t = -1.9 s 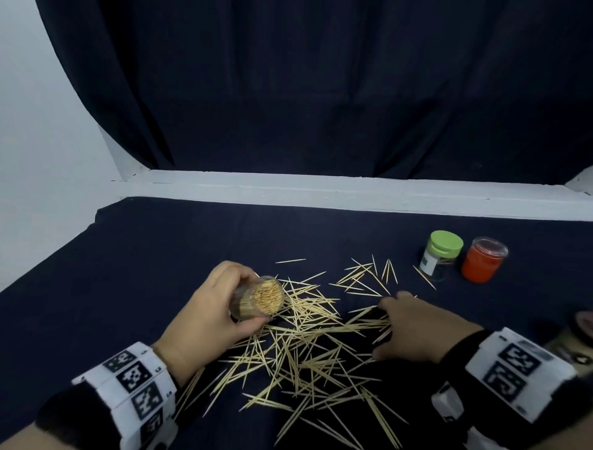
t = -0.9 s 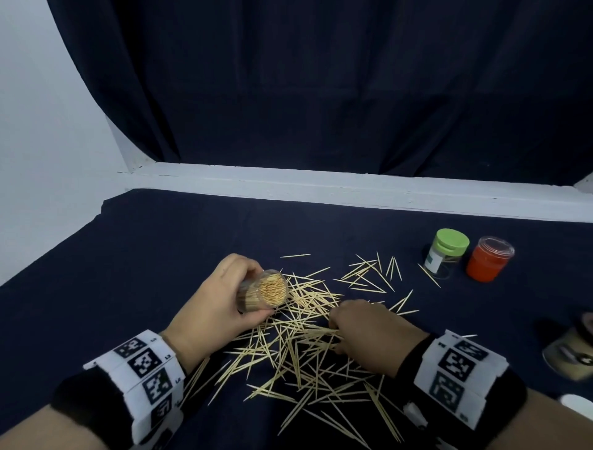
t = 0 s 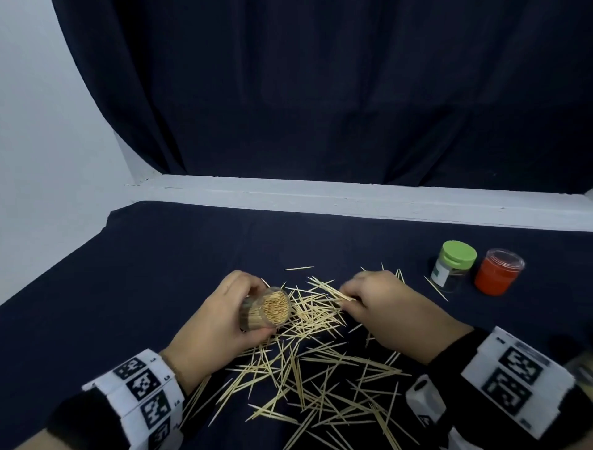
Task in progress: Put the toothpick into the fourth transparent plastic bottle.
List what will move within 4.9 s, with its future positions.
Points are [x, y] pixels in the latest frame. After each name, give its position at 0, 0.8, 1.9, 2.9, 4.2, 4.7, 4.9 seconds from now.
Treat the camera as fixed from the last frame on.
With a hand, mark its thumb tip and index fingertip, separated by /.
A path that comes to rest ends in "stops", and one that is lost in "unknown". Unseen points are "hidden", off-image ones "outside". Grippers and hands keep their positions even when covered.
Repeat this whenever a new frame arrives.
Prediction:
clear plastic bottle full of toothpicks: [265, 310] [264, 316] [266, 312] [264, 307] [248, 309] [261, 307] [261, 299]
small bunch of toothpicks: [332, 290] [282, 306] [276, 297] [272, 295] hidden hidden hidden
small bunch of toothpicks: hidden hidden hidden hidden [305, 248] [280, 279] [284, 277]
left hand: [276, 332]/[270, 297] [280, 338]/[274, 302] [281, 334]/[272, 297] [281, 333]/[268, 289] [266, 333]/[250, 294] [284, 324]/[266, 285] [281, 320]/[262, 281]
right hand: [334, 297]/[346, 311] [284, 312]/[273, 291] [274, 287]/[263, 281] [281, 295]/[265, 277] [288, 262]/[289, 253] [265, 293]/[262, 281] [271, 291]/[271, 252]

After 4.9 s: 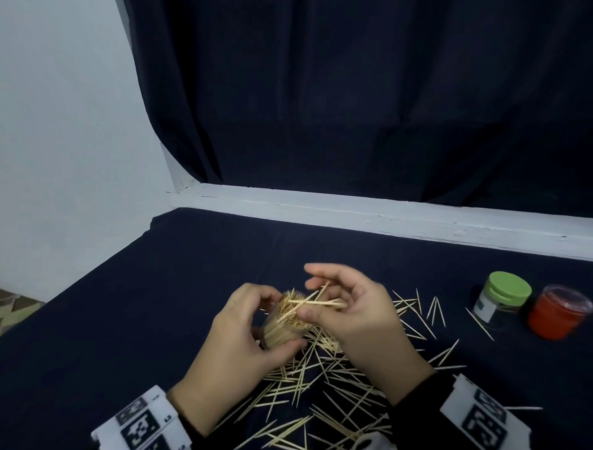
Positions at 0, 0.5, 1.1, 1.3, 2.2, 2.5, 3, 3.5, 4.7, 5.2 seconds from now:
clear plastic bottle full of toothpicks: [285, 323] [289, 322] [286, 326] [292, 319] [292, 325] [294, 318] [298, 322] [252, 299] [281, 313] [285, 314]
small bunch of toothpicks: [310, 302] [302, 310] [298, 310] [301, 306] [305, 319] [304, 318] hidden hidden hidden hidden
small bunch of toothpicks: hidden hidden hidden hidden hidden hidden hidden [281, 360] [338, 273] [326, 275]
left hand: [305, 347]/[288, 303] [307, 348]/[289, 306] [311, 350]/[291, 306] [311, 347]/[289, 305] [311, 347]/[299, 308] [311, 345]/[293, 304] [311, 346]/[295, 302] [271, 318]/[246, 285] [299, 335]/[277, 301] [304, 336]/[282, 302]
right hand: [296, 315]/[299, 275] [312, 294]/[302, 297] [299, 310]/[284, 305] [314, 295]/[305, 294] [318, 317]/[294, 310] [306, 325]/[304, 321] [295, 318]/[318, 305] [313, 372]/[270, 355] [334, 273]/[329, 267] [323, 273]/[317, 269]

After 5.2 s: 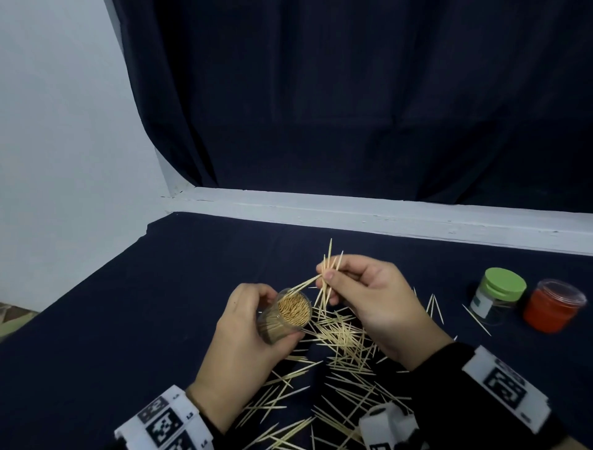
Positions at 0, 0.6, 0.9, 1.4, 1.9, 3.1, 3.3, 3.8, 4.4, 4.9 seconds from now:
clear plastic bottle full of toothpicks: [284, 316] [285, 325] [288, 326] [293, 325] [296, 318] [296, 319] [300, 322] [344, 341] [518, 373] [536, 382]
small bunch of toothpicks: [325, 276] [297, 292] [298, 304] [303, 306] [305, 306] hidden hidden hidden hidden hidden
left hand: [304, 338]/[282, 304] [307, 346]/[289, 308] [313, 348]/[291, 306] [315, 348]/[293, 310] [319, 341]/[293, 302] [321, 345]/[297, 305] [323, 348]/[301, 307] [362, 376]/[347, 321] [539, 417]/[521, 353] [556, 430]/[537, 362]
right hand: [322, 274]/[315, 270] [291, 289]/[287, 289] [293, 307]/[289, 303] [293, 304]/[293, 282] [300, 299]/[300, 292] [306, 322]/[298, 316] [312, 313]/[309, 301] [363, 331]/[337, 302] outside outside

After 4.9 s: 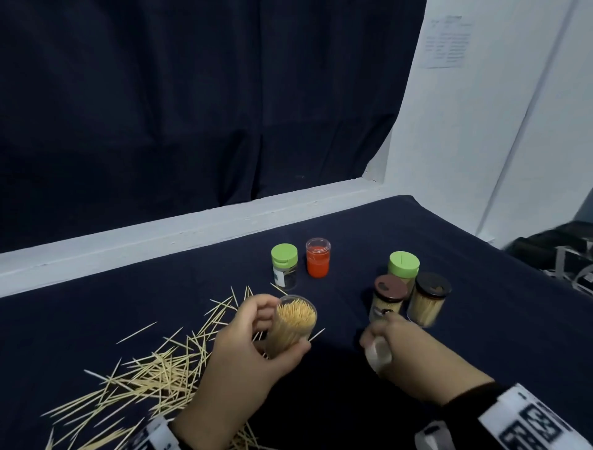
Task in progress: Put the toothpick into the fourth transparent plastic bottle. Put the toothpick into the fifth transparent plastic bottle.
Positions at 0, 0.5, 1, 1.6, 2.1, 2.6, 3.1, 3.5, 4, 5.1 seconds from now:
clear plastic bottle full of toothpicks: [290, 327] [298, 327] [311, 332] [419, 338] [419, 335] [419, 335] [419, 335] [419, 335] [419, 335] hidden
white bottle lid: [378, 354] [330, 300] [337, 311] [428, 318] [424, 319] [424, 319] [424, 319] [424, 319] [424, 319] hidden
clear plastic bottle with white and teal label: [284, 272] [284, 272] [284, 272] [284, 272] [284, 272] [284, 269] [272, 265] [257, 319] [103, 347] outside
green bottle lid: [284, 254] [284, 254] [284, 254] [284, 254] [284, 254] [283, 254] [279, 248] [288, 296] [322, 364] hidden
left hand: [310, 352]/[289, 311] [320, 345]/[311, 298] [334, 357]/[330, 309] [406, 359]/[399, 309] [321, 288]/[315, 266] [295, 281]/[265, 257] [280, 277]/[266, 256] [274, 340]/[273, 297] [131, 370]/[93, 341] outside
right hand: [373, 349]/[357, 341] [326, 321]/[318, 274] [331, 325]/[319, 284] [409, 328]/[419, 302] [393, 304]/[412, 281] [345, 365]/[340, 358] [340, 379]/[342, 354] [262, 294]/[272, 280] [322, 400]/[298, 350] [176, 347]/[160, 324]

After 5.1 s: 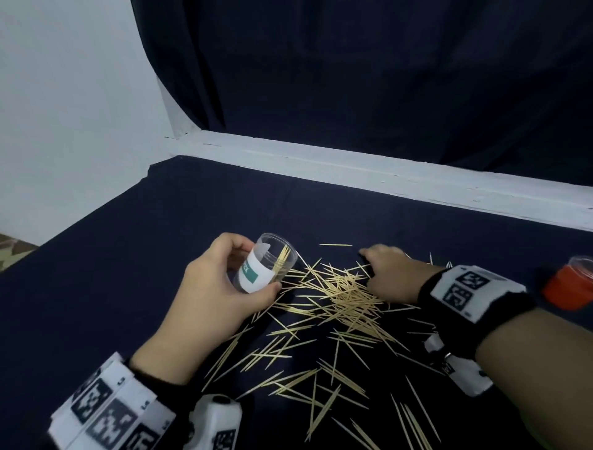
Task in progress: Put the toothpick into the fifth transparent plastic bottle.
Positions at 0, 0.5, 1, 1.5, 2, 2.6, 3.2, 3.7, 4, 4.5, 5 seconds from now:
clear plastic bottle with white and teal label: [266, 264] [262, 264] [269, 268] [277, 278] [304, 285] [317, 277] [314, 261] [317, 261] [323, 262] [325, 256] [305, 252]
thick bunch of toothpicks: [350, 299] [341, 303] [334, 307] [318, 307] [329, 286] [331, 271] [323, 260] [322, 265] [330, 273] [331, 269] [317, 264]
loose bunch of toothpicks: hidden hidden hidden hidden hidden hidden hidden hidden hidden [426, 274] [390, 261]
left hand: [279, 289]/[259, 256] [279, 288]/[257, 255] [284, 294]/[265, 260] [283, 299]/[272, 268] [310, 307]/[302, 274] [328, 301]/[313, 268] [329, 288]/[316, 246] [325, 286]/[317, 248] [325, 284]/[330, 250] [334, 282]/[327, 243] [320, 278]/[306, 241]
right hand: [370, 279]/[359, 250] [340, 332]/[354, 272] [344, 343]/[343, 292] [357, 324]/[353, 311] [359, 286]/[356, 288] [339, 278]/[324, 244] [334, 261]/[340, 244] [330, 274]/[338, 248] [336, 259]/[331, 267] [486, 284]/[489, 289] [409, 267]/[401, 274]

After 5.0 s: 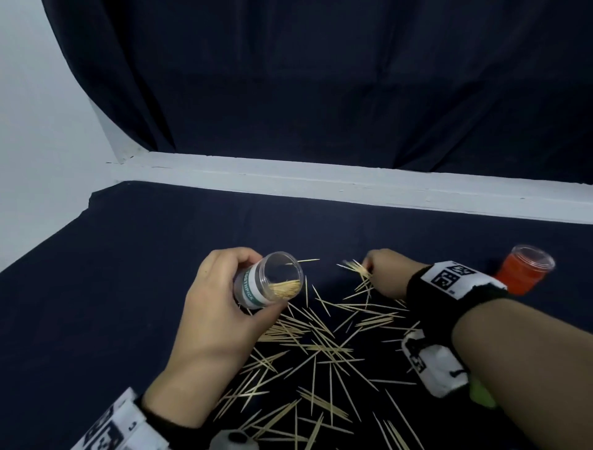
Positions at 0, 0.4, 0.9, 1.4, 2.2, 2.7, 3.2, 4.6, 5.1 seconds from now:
clear plastic bottle with white and teal label: [269, 281] [262, 284] [260, 289] [240, 307] [235, 306] [230, 307] [235, 308] [253, 313] [267, 318]
thick bunch of toothpicks: [284, 289] [278, 290] [277, 296] [256, 313] [251, 312] [247, 313] [252, 312] [269, 321] [280, 329]
loose bunch of toothpicks: [358, 271] [360, 312] [356, 317] [361, 327] [351, 326] [360, 330] [360, 325] [347, 317] [340, 298]
left hand: [289, 305]/[269, 270] [283, 307]/[260, 269] [281, 313]/[258, 273] [263, 334]/[237, 292] [259, 333]/[231, 291] [255, 334]/[225, 293] [259, 335]/[231, 294] [269, 345]/[254, 305] [281, 352]/[268, 311]
right hand: [376, 275]/[369, 282] [384, 293]/[347, 303] [374, 319]/[393, 329] [371, 337]/[354, 314] [352, 348]/[358, 330] [363, 428]/[366, 423] [364, 344]/[357, 281] [372, 332]/[360, 324] [354, 304]/[366, 318]

